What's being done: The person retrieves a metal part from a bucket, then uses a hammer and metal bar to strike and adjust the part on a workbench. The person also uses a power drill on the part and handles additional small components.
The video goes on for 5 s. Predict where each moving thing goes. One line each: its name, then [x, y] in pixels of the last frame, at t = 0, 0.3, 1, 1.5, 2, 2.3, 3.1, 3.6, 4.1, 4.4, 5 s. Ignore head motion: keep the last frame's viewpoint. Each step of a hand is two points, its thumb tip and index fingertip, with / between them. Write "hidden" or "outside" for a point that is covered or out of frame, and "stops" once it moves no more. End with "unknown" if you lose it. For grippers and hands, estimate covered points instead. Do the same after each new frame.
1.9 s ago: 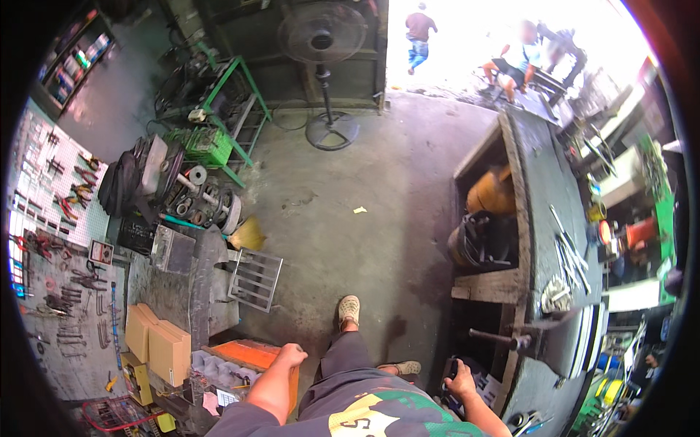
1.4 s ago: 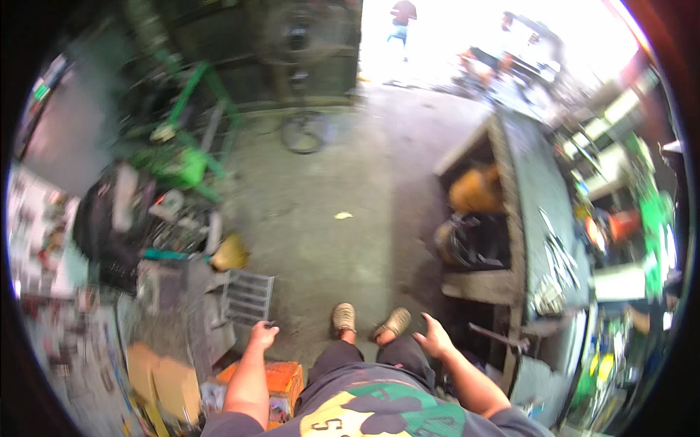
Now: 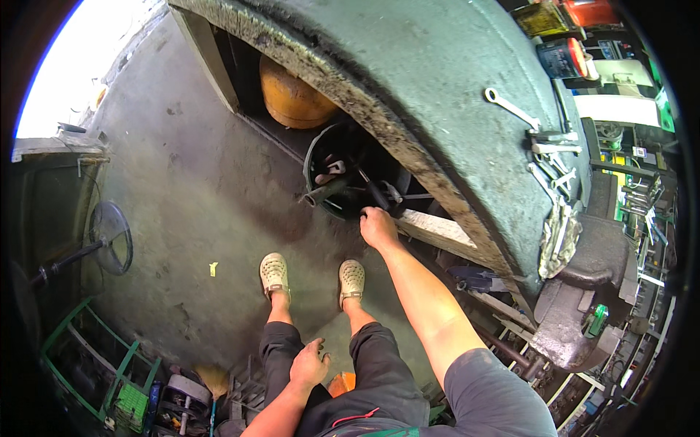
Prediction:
dark green tool bucket: [352, 169] [352, 169] [352, 169] [352, 169] [352, 169] [351, 183] [328, 198] [336, 191] [341, 186] [337, 188] [310, 228]
thick steel pipe: [324, 192] [319, 195] [369, 191] [370, 176] [330, 263] stops
black-handled long wrench: [374, 191] [335, 240] stops
left hand: [328, 357]/[321, 340] [328, 358]/[323, 346] [331, 357]/[326, 347] [306, 362]/[298, 347] [303, 361]/[298, 350] [295, 252]/[274, 237] [289, 215]/[268, 201] [293, 209]/[273, 193] [299, 201]/[284, 184] [295, 192]/[289, 179] [280, 258]/[276, 247]
right hand: [361, 215]/[364, 211] [311, 197]/[322, 186] [370, 203]/[372, 190] [362, 182]/[368, 167] [353, 237]/[359, 215] [353, 245]/[354, 225] [354, 245]/[354, 236] [359, 230]/[359, 222] [364, 221]/[365, 216] [373, 226]/[380, 224] [343, 249]/[347, 244]

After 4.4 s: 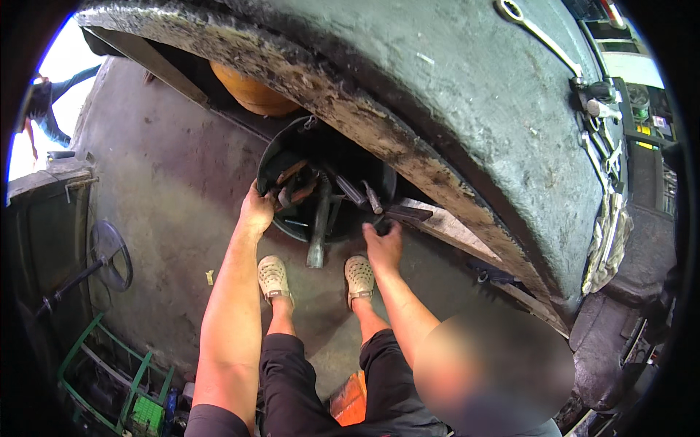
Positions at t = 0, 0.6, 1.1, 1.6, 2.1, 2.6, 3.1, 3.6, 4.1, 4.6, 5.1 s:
dark green tool bucket: [326, 180] [303, 228] [311, 243] stops
flat metal bar: [409, 212] [409, 212] [409, 212] [409, 212] [409, 212] [409, 212] [409, 212] [409, 212] [409, 212] [347, 282] [347, 302]
rusty reddish-handled tool: [304, 192] [304, 192] [304, 192] [304, 192] [297, 262] [303, 263] [298, 264] [298, 270] [297, 281] stops
black-handled long wrench: [350, 190] [350, 190] [350, 190] [350, 190] [350, 190] [350, 190] [329, 225] [328, 218] [335, 231] stops
left hand: [275, 191]/[269, 176] [273, 264]/[268, 252] [293, 317]/[277, 297] [330, 348]/[323, 334] [264, 264]/[262, 247] [274, 238]/[275, 224] [282, 243]/[277, 241] [297, 232]/[289, 224] [276, 316]/[254, 295] [290, 366]/[280, 353] [290, 365]/[281, 352]
right hand: [373, 222]/[382, 219] [343, 249]/[348, 242] [348, 270]/[358, 274] [289, 278]/[287, 274] [299, 282]/[289, 271] [302, 281]/[293, 271] [297, 284]/[287, 273] [289, 291]/[287, 270] [298, 299]/[298, 268] [334, 280]/[341, 265] [356, 267]/[358, 249]

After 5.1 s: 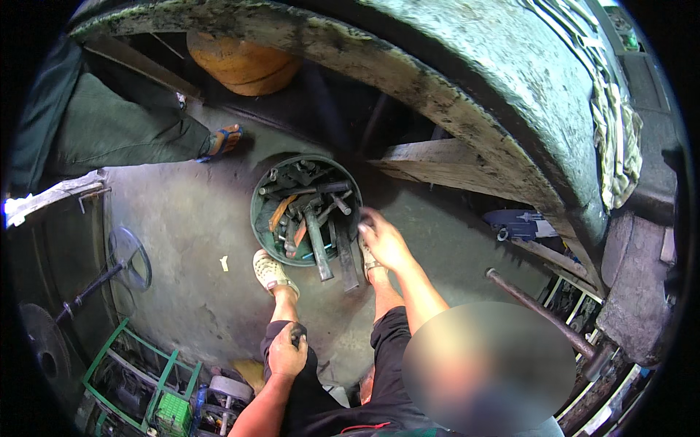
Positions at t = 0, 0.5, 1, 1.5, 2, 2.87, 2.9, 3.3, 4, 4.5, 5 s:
black-handled long wrench: [331, 188] [331, 188] hidden hidden hidden hidden hidden hidden [351, 211] hidden hidden
left hand: [303, 339]/[292, 326] [310, 338]/[301, 326] [310, 339]/[302, 328] [308, 335]/[300, 324] [310, 337]/[301, 327] [311, 342]/[302, 332] [311, 341]/[301, 330] [313, 339]/[303, 328] [315, 337]/[306, 326] [319, 339]/[309, 329] [322, 336]/[314, 327]
right hand: [360, 227]/[362, 209] [302, 252]/[305, 218] [300, 235]/[306, 223] [278, 251]/[291, 221] [309, 185]/[315, 179] [309, 196]/[311, 171] [307, 194]/[309, 166] [303, 180]/[304, 164] [364, 235]/[361, 223] [325, 200]/[325, 177] [278, 229]/[281, 218]

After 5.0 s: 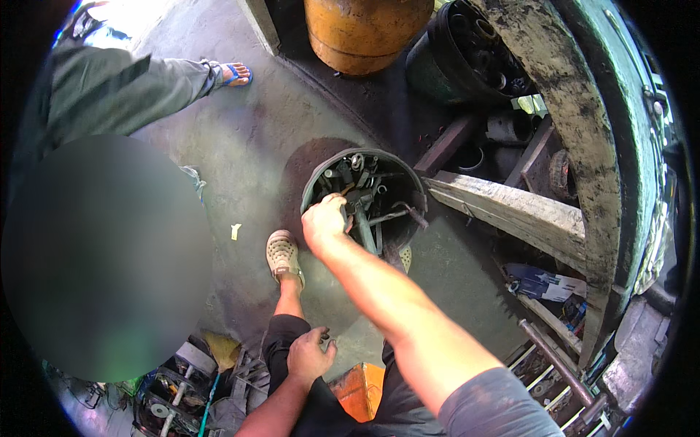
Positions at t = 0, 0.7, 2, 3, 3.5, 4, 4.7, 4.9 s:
flat metal bar: [394, 258] [394, 258] [394, 258] [394, 258] [394, 258] [422, 248] [434, 221] [436, 219]
thick steel pipe: [366, 236] [366, 236] hidden [400, 234] [410, 220] stops
rusty reddish-handled tool: [340, 242] [340, 242] [336, 246] [377, 195] [393, 191] stops
black-handled long wrench: hidden [389, 171] [403, 189] stops
bent steel socket wrench: [358, 229] [358, 229] [358, 229] [358, 229] [358, 229] [358, 229] [387, 219] [369, 225]
left hand: [332, 343]/[325, 331] [328, 345]/[321, 333] [324, 346]/[316, 334] [329, 345]/[321, 333] [331, 344]/[324, 332] [330, 342]/[323, 331] [373, 219]/[373, 209] [340, 229]/[346, 219]
right hand: [316, 220]/[322, 209] [399, 193]/[399, 174] [319, 201]/[317, 199] [391, 224]/[383, 214] [425, 197]/[427, 189] [413, 262]/[414, 254] [424, 233]/[424, 228] [427, 228]/[425, 226]

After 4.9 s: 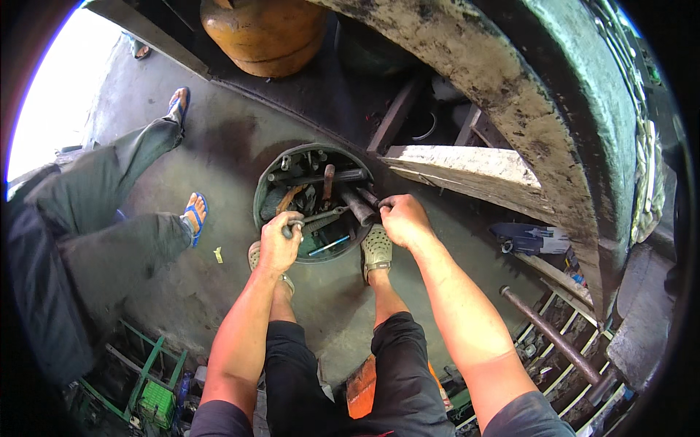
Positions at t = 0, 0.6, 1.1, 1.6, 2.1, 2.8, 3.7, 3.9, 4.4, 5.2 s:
flat metal bar: [372, 199] [373, 198] [372, 194] [370, 193] [370, 191] [372, 193] [307, 375] outside [536, 434] [630, 336]
left hand: [297, 227]/[300, 216] [302, 188]/[292, 170] [297, 191]/[286, 170] [318, 215]/[316, 200] [299, 225]/[296, 223] [307, 213]/[306, 214] [251, 384]/[234, 376] outside/[309, 431] [518, 419]/[520, 410] [601, 329]/[598, 319]
right hand: [383, 207]/[382, 205] [381, 202]/[380, 199] [378, 197]/[377, 195] [377, 199]/[376, 197] [378, 201]/[377, 202] [378, 202]/[380, 203] [388, 321]/[407, 280] [415, 399]/[457, 360] [498, 395]/[506, 384] [617, 326]/[628, 310]

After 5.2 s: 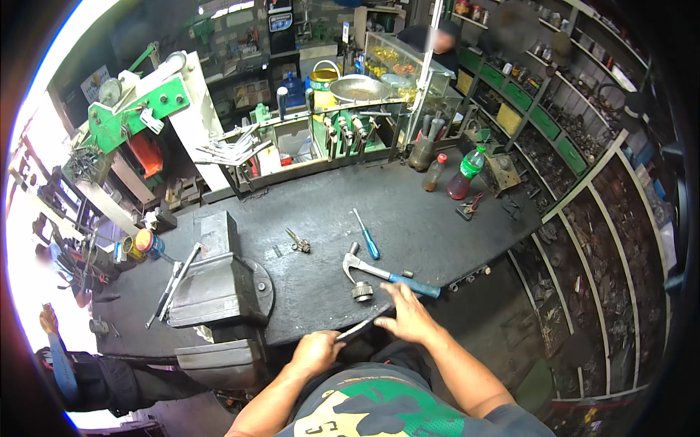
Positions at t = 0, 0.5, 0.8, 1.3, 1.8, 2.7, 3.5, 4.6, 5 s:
flat metal bar: [359, 326] [340, 308] [362, 274] [369, 286] [368, 289] [363, 289] [364, 292] [358, 295] [360, 297]
blue-handled claw hammer: [383, 274] [361, 265] [416, 241] [428, 289] [402, 288] [387, 288] [400, 244] [382, 291] [388, 286]
left hand: [343, 345]/[338, 341] [334, 334]/[328, 328] [346, 292]/[340, 289] [343, 295]/[342, 292] [342, 288]/[342, 289] [338, 297]/[339, 296] [338, 302]/[338, 300] stops
right hand: [379, 317]/[386, 290] [377, 273]/[375, 268] [420, 256]/[427, 254] [431, 309]/[436, 305] [406, 300]/[414, 298] [394, 302]/[402, 297] [389, 272]/[395, 267] [388, 308]/[397, 306] [391, 302]/[399, 298]

